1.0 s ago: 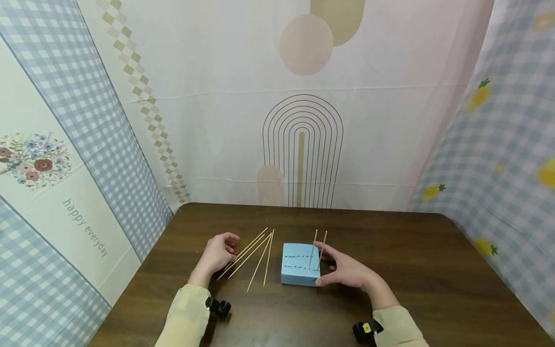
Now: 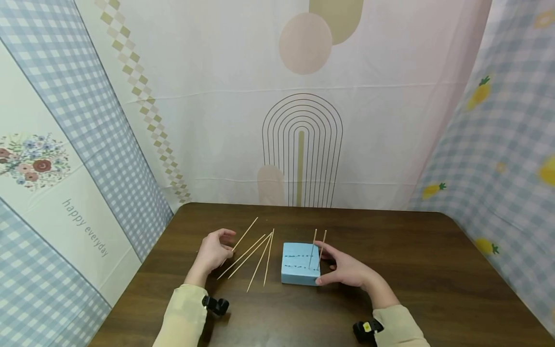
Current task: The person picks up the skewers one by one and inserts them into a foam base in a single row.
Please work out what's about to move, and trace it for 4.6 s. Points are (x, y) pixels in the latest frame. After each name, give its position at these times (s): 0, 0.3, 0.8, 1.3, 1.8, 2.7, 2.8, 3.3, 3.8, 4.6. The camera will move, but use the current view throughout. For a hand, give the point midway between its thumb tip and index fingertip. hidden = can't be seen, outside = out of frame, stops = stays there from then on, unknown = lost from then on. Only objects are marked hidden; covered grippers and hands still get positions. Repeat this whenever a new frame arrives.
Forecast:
thin wooden skewer: (239, 241) (236, 234) (235, 225) (252, 223) (280, 231) (299, 239) (299, 239) (300, 241) (301, 242) (305, 247)
left hand: (235, 244) (237, 240) (242, 231) (258, 230) (286, 241) (306, 247) (306, 248) (307, 248) (308, 250) (311, 253)

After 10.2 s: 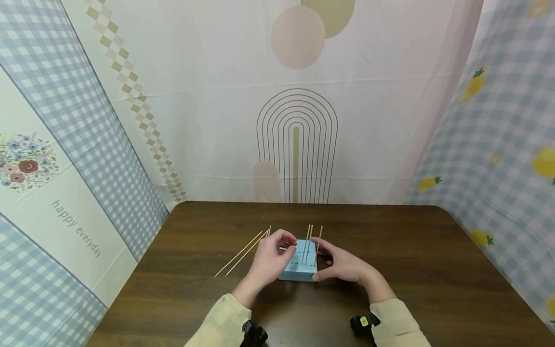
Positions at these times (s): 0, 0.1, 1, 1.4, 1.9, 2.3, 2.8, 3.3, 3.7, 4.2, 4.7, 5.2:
thin wooden skewer: (238, 254) (238, 254) (238, 254) (238, 254) (237, 255) (238, 255) (235, 253) (233, 247) (231, 238) (228, 233) (234, 229) (248, 227)
left hand: (297, 244) (293, 242) (241, 247) (237, 254) (236, 257) (235, 257) (233, 255) (231, 249) (231, 242) (231, 234) (239, 232) (251, 233)

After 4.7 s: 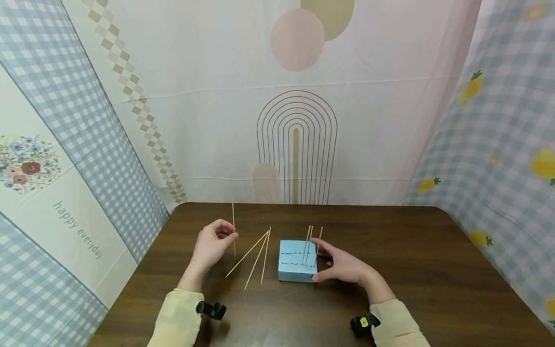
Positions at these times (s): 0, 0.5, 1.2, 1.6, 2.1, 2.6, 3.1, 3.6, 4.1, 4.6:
thin wooden skewer: (234, 229) (248, 227) (278, 228) (290, 232) (294, 235) (297, 239) (299, 243) stops
left hand: (239, 233) (252, 233) (283, 238) (295, 240) (299, 242) (301, 246) (302, 252) stops

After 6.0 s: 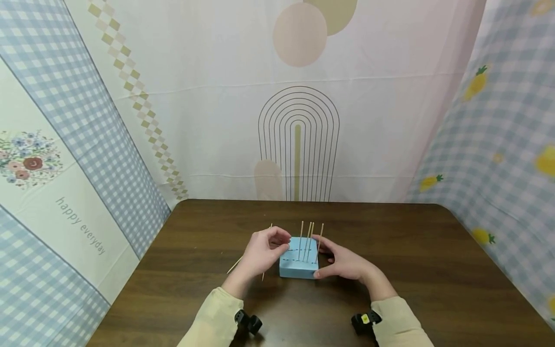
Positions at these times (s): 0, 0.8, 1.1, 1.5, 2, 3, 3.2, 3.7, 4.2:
thin wooden skewer: (241, 258) (241, 258) (241, 258) (241, 258) (248, 249) (248, 250) (248, 250) (247, 251) (248, 244)
left hand: (291, 242) (266, 234) (260, 239) (255, 246) (253, 248) (250, 248) (250, 248) (249, 247) (248, 242)

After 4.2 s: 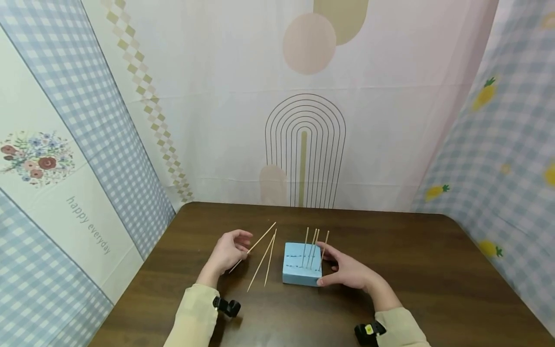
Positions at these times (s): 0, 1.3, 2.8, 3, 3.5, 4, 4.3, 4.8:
thin wooden skewer: (252, 248) (272, 229) (289, 237) (290, 241) (292, 241) (296, 240) (299, 241) (299, 243)
left hand: (251, 246) (280, 233) (297, 239) (298, 244) (297, 244) (301, 244) (303, 246) (303, 249)

